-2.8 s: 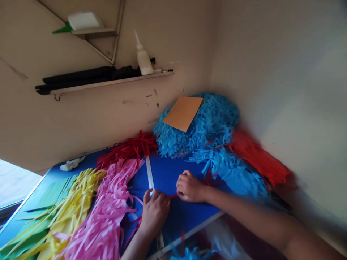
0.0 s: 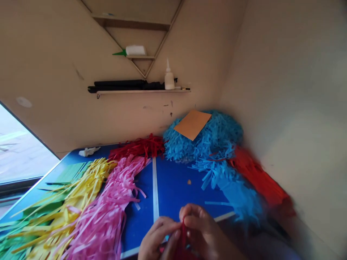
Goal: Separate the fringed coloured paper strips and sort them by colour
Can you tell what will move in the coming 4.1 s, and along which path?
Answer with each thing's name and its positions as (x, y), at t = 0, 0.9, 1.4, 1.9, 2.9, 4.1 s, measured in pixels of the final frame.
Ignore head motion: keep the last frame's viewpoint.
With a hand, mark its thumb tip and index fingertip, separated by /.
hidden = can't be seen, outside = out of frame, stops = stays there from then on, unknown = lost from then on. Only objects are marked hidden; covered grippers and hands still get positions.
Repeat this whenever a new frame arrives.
dark red fringed paper strip: (183, 234) (171, 222) (171, 222) (171, 222) outside outside
right hand: (186, 221)/(184, 221) (175, 222)/(176, 224) (168, 160)/(168, 161) (175, 210)/(174, 208) (200, 244)/(204, 237) (204, 243)/(204, 247)

